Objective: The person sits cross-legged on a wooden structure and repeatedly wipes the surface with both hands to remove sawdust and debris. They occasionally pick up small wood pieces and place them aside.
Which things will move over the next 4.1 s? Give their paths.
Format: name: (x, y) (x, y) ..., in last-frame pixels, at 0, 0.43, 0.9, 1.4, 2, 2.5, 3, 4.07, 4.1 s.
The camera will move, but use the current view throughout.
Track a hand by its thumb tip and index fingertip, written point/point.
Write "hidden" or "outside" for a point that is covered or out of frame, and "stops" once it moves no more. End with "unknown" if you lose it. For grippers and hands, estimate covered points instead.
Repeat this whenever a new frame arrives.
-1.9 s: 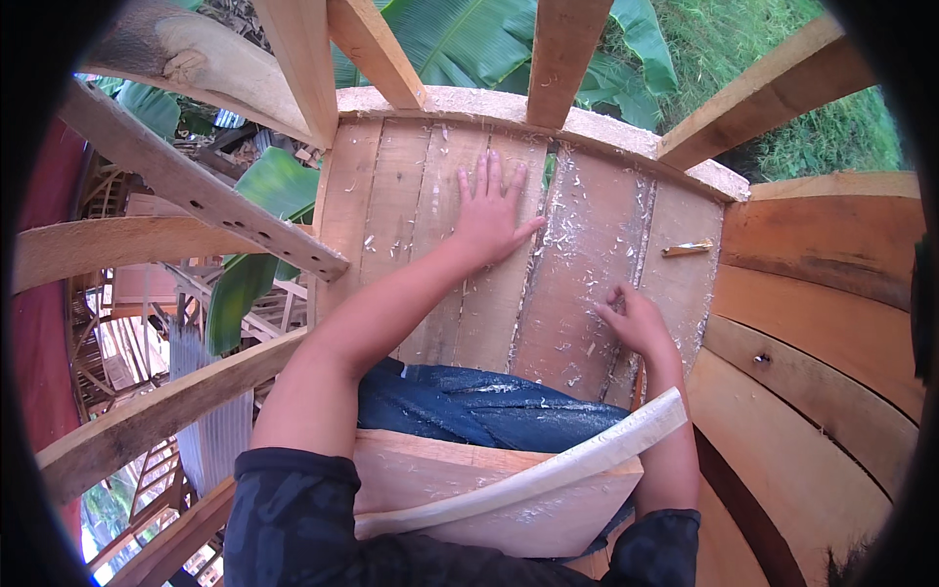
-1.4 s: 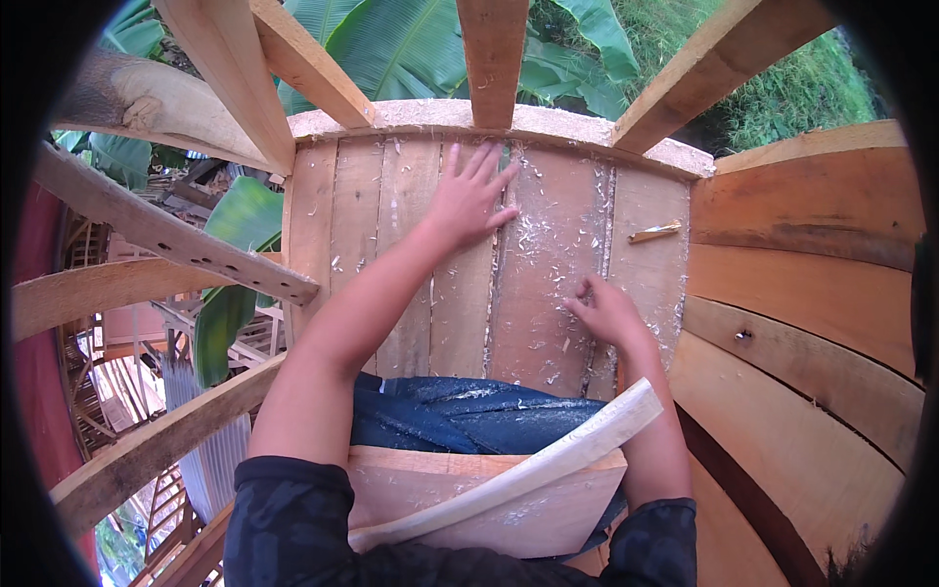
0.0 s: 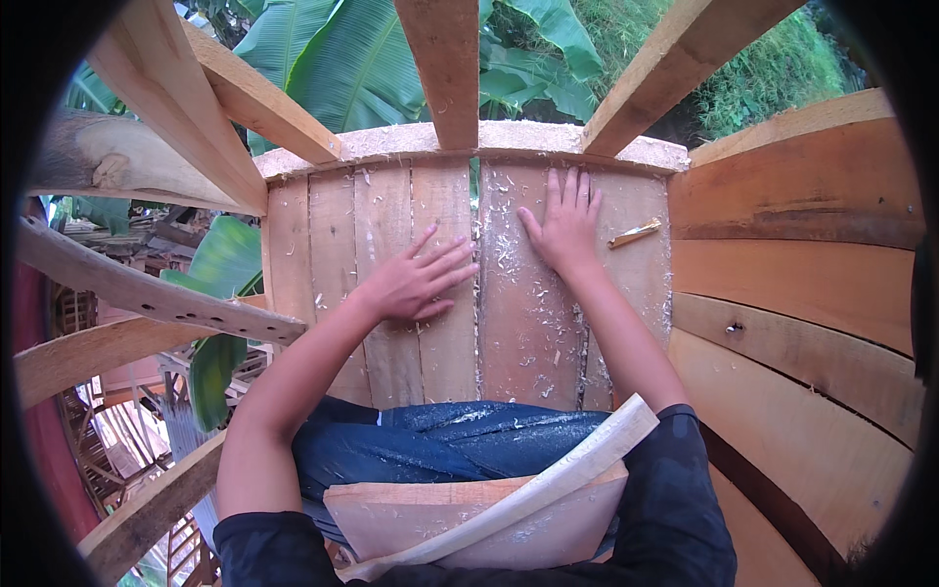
thin pointed reddish wood strip: (615, 386) (615, 386) (615, 386) (615, 386) (615, 386) (615, 386) (639, 408) hidden hidden
left hand: (454, 301)/(478, 262) (475, 248)/(484, 202) (453, 251)/(463, 219) (466, 298)/(490, 264) (413, 305)/(417, 242) unknown
right hand: (521, 210)/(549, 172) (517, 205)/(545, 165) (481, 264)/(478, 235) (517, 300)/(513, 261) (561, 318)/(583, 267) (565, 314)/(584, 274) (628, 360)/(639, 363) (576, 364)/(586, 365) (577, 352)/(587, 351)

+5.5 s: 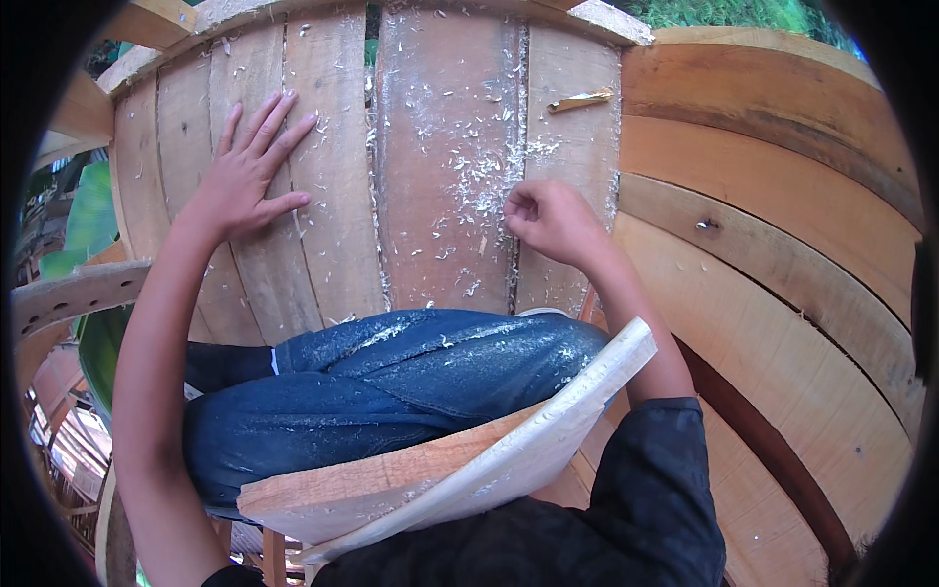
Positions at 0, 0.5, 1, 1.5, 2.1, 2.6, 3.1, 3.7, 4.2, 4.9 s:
right hand: (500, 222)/(502, 223) (520, 160)/(529, 119) (469, 175)/(502, 116) (415, 207)/(410, 136) (384, 138)/(381, 79) (432, 153)/(452, 143) (450, 89)/(475, 44) (376, 101)/(382, 49) (404, 96)/(409, 47) (389, 84)/(406, 40)

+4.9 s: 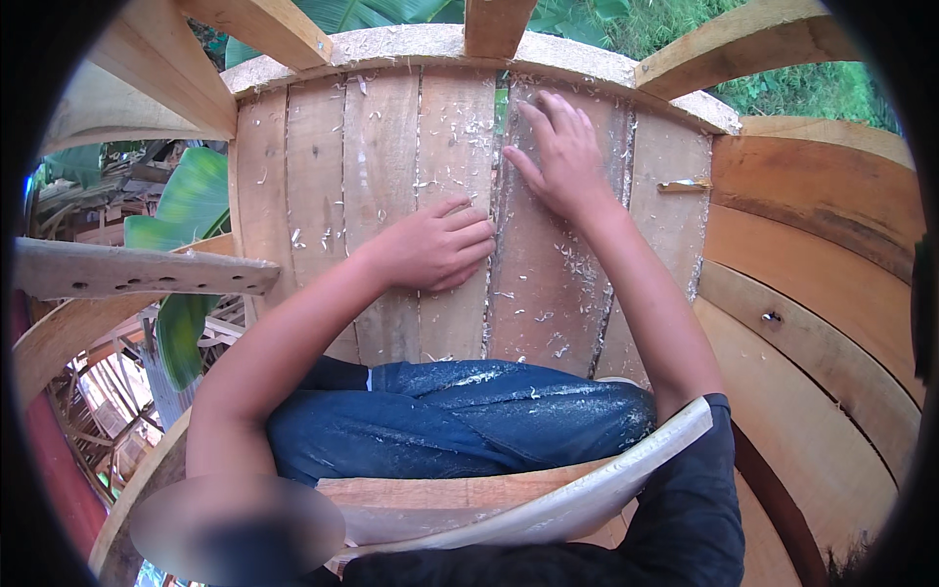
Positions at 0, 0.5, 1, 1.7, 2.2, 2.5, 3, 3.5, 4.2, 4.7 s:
left hand: (475, 258)/(489, 230) (489, 183)/(505, 139) (465, 283)/(502, 243) (461, 237)/(455, 168) (471, 190)/(454, 121) (488, 190)/(478, 119) (470, 142)/(464, 93) (448, 239)/(473, 185) (455, 232)/(471, 165) (457, 232)/(473, 164)
right hand: (509, 153)/(526, 113) (518, 276)/(528, 212) (514, 263)/(511, 209) (543, 187)/(560, 133) (500, 208)/(513, 147) (490, 187)/(503, 129) (505, 145)/(508, 93) (536, 181)/(557, 132) (508, 170)/(516, 148) (516, 170)/(516, 137)

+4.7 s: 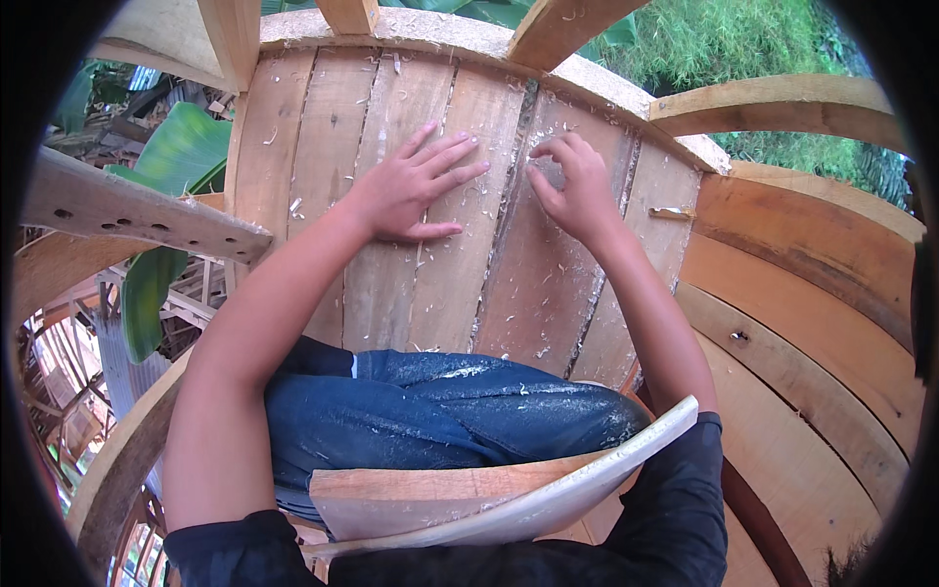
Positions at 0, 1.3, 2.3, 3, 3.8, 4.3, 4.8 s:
left hand: (462, 224)/(490, 161) (460, 223)/(486, 159) (539, 178)/(542, 111) (400, 233)/(410, 152) (379, 275)/(388, 175) (395, 277)/(399, 180) unknown
right hand: (527, 173)/(532, 143) (515, 130)/(548, 98) (596, 222)/(625, 183) (507, 264)/(511, 222) (562, 294)/(574, 267) (591, 262)/(594, 257) (524, 319)/(522, 322)

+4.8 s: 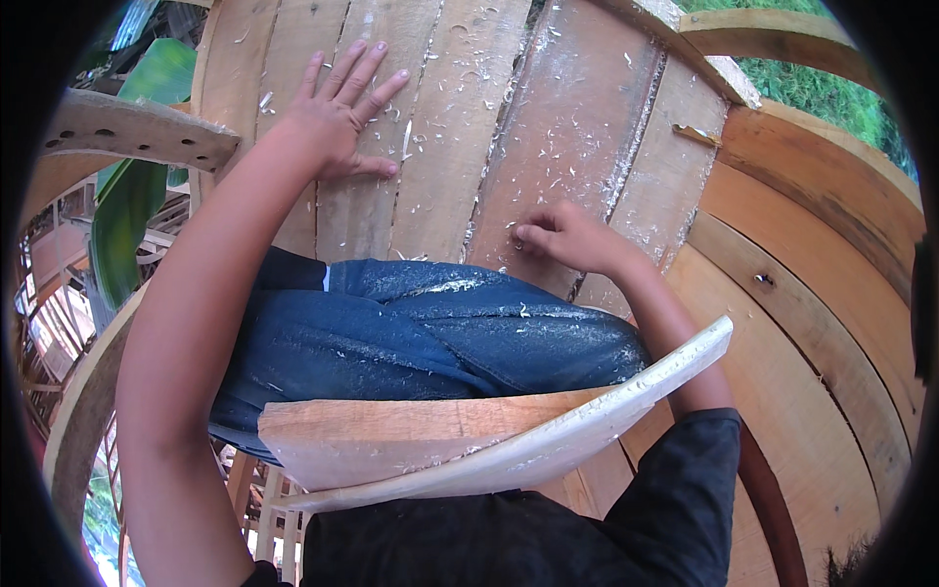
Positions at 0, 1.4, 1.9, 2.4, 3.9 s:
right hand: (527, 233)/(523, 237) (507, 240)/(492, 246) (523, 186)/(505, 188) (516, 110)/(509, 111) (505, 61)/(541, 13)

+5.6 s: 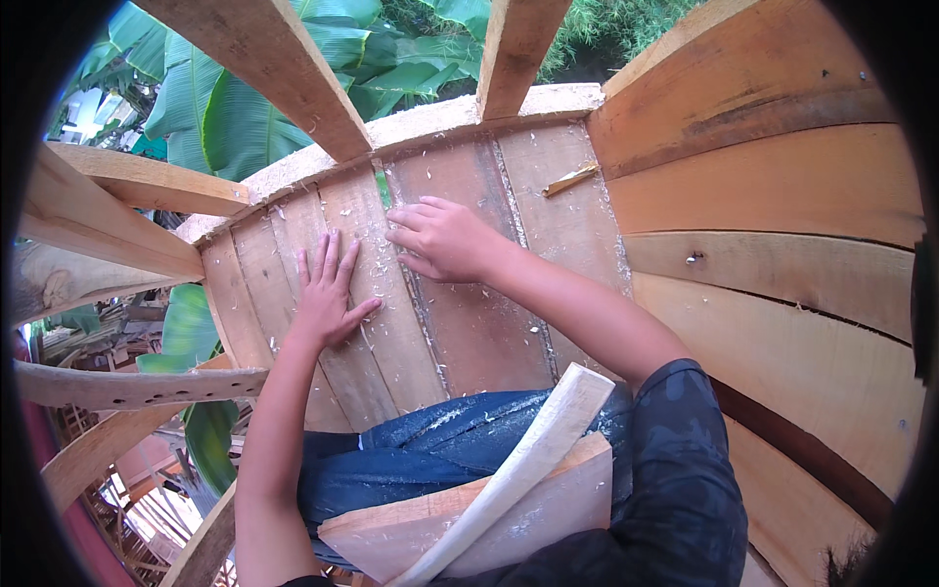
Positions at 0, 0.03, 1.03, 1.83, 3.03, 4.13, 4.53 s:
thin pointed reddish wood strip: hidden hidden hidden (633, 364) (716, 479) (738, 556) (730, 573)
long curved pale wood piece: (514, 477) (514, 477) (514, 477) (514, 477) (462, 530) (431, 548) (434, 545)
right hand: (405, 261)/(387, 230) (419, 256)/(406, 226) (606, 307)/(611, 281) (617, 409)/(629, 393) (665, 466)/(679, 455) (696, 506)/(699, 502) (690, 523)/(690, 521)

